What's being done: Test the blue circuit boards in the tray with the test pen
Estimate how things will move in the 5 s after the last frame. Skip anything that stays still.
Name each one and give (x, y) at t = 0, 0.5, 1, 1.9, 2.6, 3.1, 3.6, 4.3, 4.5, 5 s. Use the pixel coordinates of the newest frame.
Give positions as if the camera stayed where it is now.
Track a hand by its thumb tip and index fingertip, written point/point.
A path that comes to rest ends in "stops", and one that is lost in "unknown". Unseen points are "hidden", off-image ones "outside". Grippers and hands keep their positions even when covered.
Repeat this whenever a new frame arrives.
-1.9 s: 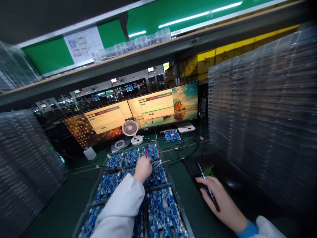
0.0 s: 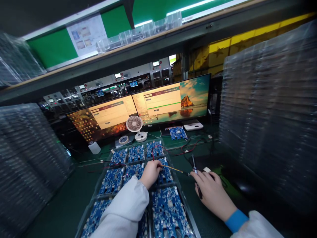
yellow-wired test cable: (172, 169) (173, 167) (171, 161) stops
red and black power cable: (153, 155) (153, 155) (153, 155) (146, 148) (149, 117) (150, 141) (147, 145) (149, 144) stops
left hand: (160, 169)/(163, 168) (160, 169)/(163, 167) (160, 169)/(163, 167) (140, 149)/(140, 148) (141, 122)/(143, 121) (150, 154)/(151, 155) (146, 160)/(149, 157) stops

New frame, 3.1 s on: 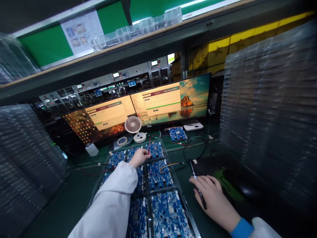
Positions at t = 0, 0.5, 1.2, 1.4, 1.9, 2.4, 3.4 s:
left hand: (149, 157)/(150, 157) (146, 162)/(148, 159) (145, 162)/(149, 158) (145, 163)/(149, 158) (146, 164)/(151, 159) (146, 164)/(150, 156) (149, 196)/(148, 182)

